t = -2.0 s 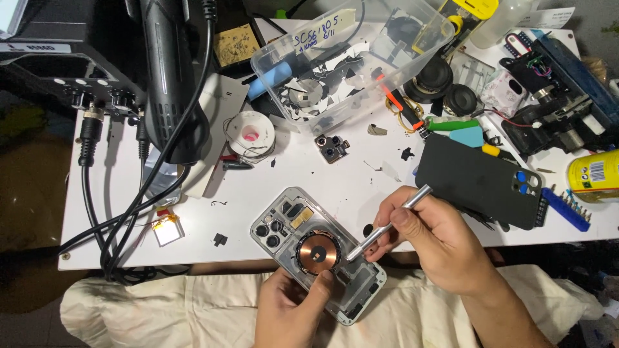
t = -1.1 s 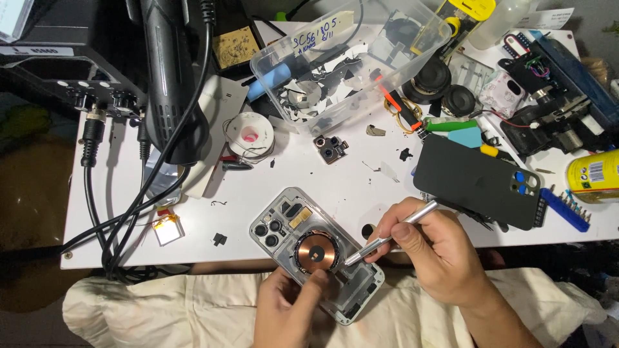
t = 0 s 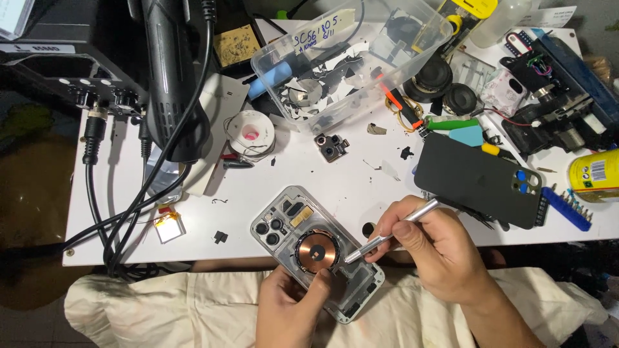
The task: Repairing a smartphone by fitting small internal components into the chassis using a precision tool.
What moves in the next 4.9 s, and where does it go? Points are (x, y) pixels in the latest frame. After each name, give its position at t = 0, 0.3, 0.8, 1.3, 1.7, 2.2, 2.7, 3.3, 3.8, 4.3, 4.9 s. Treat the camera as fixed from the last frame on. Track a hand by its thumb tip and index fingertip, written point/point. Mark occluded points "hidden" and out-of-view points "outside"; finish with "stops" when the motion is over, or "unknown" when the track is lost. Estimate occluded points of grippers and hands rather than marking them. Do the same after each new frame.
silver precision craft knife: (389, 233) (388, 232) (388, 232) (388, 235) (388, 236) (390, 235) (390, 236) (389, 238) (400, 228) (414, 230) (489, 220)
left hand: (328, 268)/(327, 261) (329, 268)/(329, 261) (329, 269)/(329, 262) (309, 267)/(323, 264) (328, 273)/(328, 259) (328, 270)/(326, 257) (328, 269)/(328, 258) (327, 268)/(330, 262) (297, 261)/(312, 249) (313, 292)/(315, 299) (337, 282)/(328, 303)
right hand: (397, 223)/(381, 234) (397, 222)/(378, 235) (397, 224)/(379, 236) (396, 226)/(375, 239) (396, 228)/(375, 241) (399, 227)/(380, 239) (394, 228)/(376, 241) (395, 229)/(375, 242) (413, 218)/(396, 228) (449, 222)/(424, 223) (506, 233)/(496, 218)

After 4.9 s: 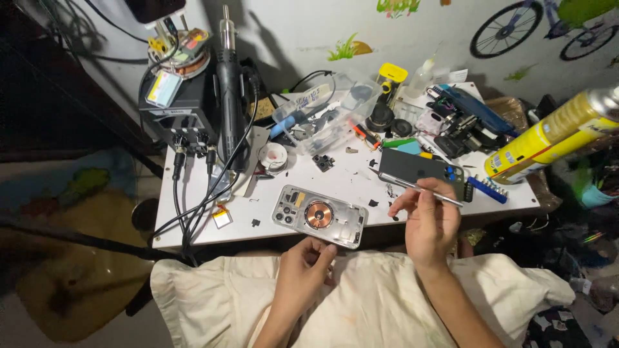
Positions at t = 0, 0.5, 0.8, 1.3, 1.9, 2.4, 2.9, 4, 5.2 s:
silver precision craft knife: (416, 188) (426, 197) (452, 201) (463, 201) (443, 204) (409, 214) (415, 213) (422, 218) (430, 225)
small black adhesive scrap: hidden hidden hidden hidden (405, 216) (388, 224) (391, 217) (391, 227) (391, 237)
left hand: (333, 246)/(328, 262) (307, 254)/(306, 283) (325, 231)/(321, 249) (348, 170)/(350, 171) (402, 213)/(398, 217) (375, 209)/(379, 208) (391, 213)/(386, 210) (390, 223)/(384, 223) (383, 229)/(379, 237)
right hand: (425, 192)/(420, 186) (433, 202)/(428, 199) (460, 208)/(452, 199) (468, 208)/(456, 201) (429, 218)/(417, 206) (397, 223)/(392, 231) (399, 222)/(396, 237) (400, 227)/(392, 230) (405, 234)/(397, 237)

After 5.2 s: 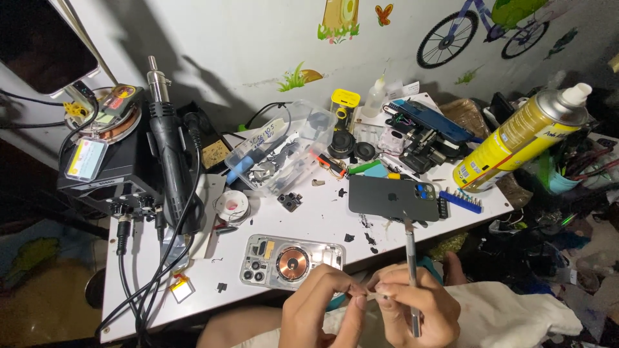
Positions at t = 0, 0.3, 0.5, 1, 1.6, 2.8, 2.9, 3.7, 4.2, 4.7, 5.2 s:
silver precision craft knife: (412, 273) (396, 264) (386, 258) (376, 259) (354, 221) (392, 333) (400, 333) outside hidden outside outside
small black adhesive scrap: (373, 294) (367, 287) (364, 284) (356, 285) (332, 211) (329, 203) stops
left hand: (361, 289)/(359, 297) (352, 289)/(351, 296) (349, 289)/(346, 296) (347, 298)/(344, 298) (317, 306)/(321, 308) (345, 338)/(348, 337) outside outside outside outside outside
right hand: (387, 289)/(379, 290) (378, 285)/(373, 280) (373, 281)/(369, 278) (372, 272)/(371, 278) (336, 214)/(334, 211) outside outside outside unknown

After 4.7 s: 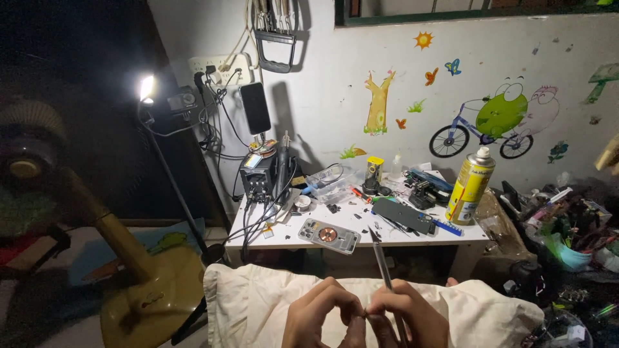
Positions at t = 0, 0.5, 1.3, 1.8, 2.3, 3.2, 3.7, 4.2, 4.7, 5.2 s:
silver phone chassis with copper coil: (328, 235) (328, 235) (328, 235) (328, 235) (328, 235) (328, 235) (328, 235) (328, 235) (328, 235) (339, 240)
silver precision craft knife: (385, 274) (373, 286) (375, 286) (359, 292) (400, 223) (368, 187) (345, 208) (351, 211) (349, 218) (363, 218)
tiny silver metal component: (366, 313) (357, 316) (355, 308) hidden hidden hidden (333, 217) (341, 218) (339, 225) (349, 226)
left hand: (358, 311)/(359, 317) (354, 312)/(353, 321) (352, 306)/(347, 313) (344, 297)/(343, 301) (313, 264)/(315, 268) (325, 211)/(327, 216) (332, 216)/(333, 222) (329, 222)/(333, 224) (325, 274)/(335, 275) (347, 275)/(360, 287)
right hand: (372, 309)/(368, 317) (365, 305)/(362, 320) (361, 303)/(358, 313) (351, 304)/(351, 312) (403, 239)/(405, 259) (362, 191)/(358, 190) (335, 212)/(334, 212) (345, 215)/(343, 217) (342, 223)/(344, 223) (353, 222)/(353, 223)

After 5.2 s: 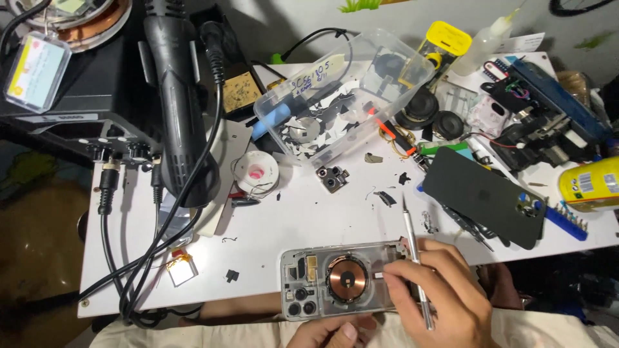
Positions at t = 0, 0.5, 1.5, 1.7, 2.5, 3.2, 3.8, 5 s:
silver phone chassis with copper coil: (346, 279) (348, 278) (357, 292) (359, 295) (361, 301) (365, 301) (364, 299) (367, 306)
silver precision craft knife: (415, 259) (414, 264) (416, 244) (408, 250) (379, 252) (388, 255) (402, 258) (427, 257)
tiny silver metal component: (378, 276) (380, 273) (381, 258) hidden hidden hidden hidden hidden
left hand: (356, 324)/(374, 325) (350, 329)/(333, 263) (350, 298)/(335, 246) (347, 299)/(327, 247) (348, 298)/(331, 255) (350, 298)/(338, 253) (347, 293)/(343, 255) (368, 293)/(350, 261)
right hand: (390, 268)/(388, 266) (395, 276)/(391, 271) (396, 256)/(391, 251) (388, 265)/(385, 258) (375, 276)/(370, 275) (394, 275)/(379, 276) (381, 278)/(381, 274) (401, 273)/(404, 273)

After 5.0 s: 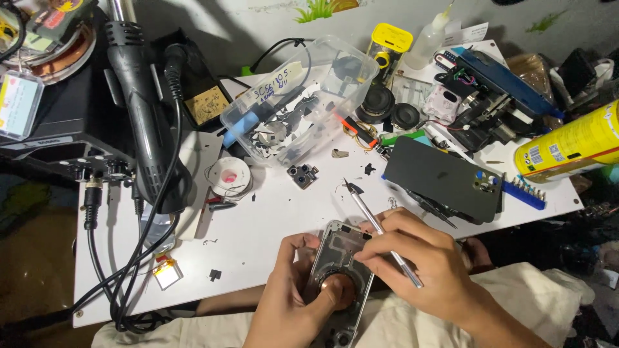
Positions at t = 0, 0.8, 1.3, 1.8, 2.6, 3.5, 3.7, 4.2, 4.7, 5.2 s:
silver phone chassis with copper coil: (339, 288) (322, 283) (325, 279) (322, 281) (322, 285) stops
silver precision craft knife: (383, 235) (372, 288) (356, 289) (358, 298) (360, 302) (351, 291) (350, 292) (349, 290) (355, 291) (355, 292)
left hand: (339, 276)/(322, 249) (320, 271)/(324, 262) (323, 269)/(327, 256) (321, 268)/(322, 266) (321, 273)/(323, 271) (322, 273)/(319, 273) (321, 273)/(318, 275) (319, 272)/(317, 273) (320, 272)/(316, 275) (320, 275)/(321, 272)
right hand: (362, 252)/(363, 251) (378, 291)/(374, 288) (391, 281)/(371, 285) (410, 278)/(370, 277) (403, 291)/(370, 266) (377, 322)/(360, 317) (417, 301)/(365, 313) (405, 305)/(361, 315) (380, 315)/(367, 316) (394, 309)/(366, 315)

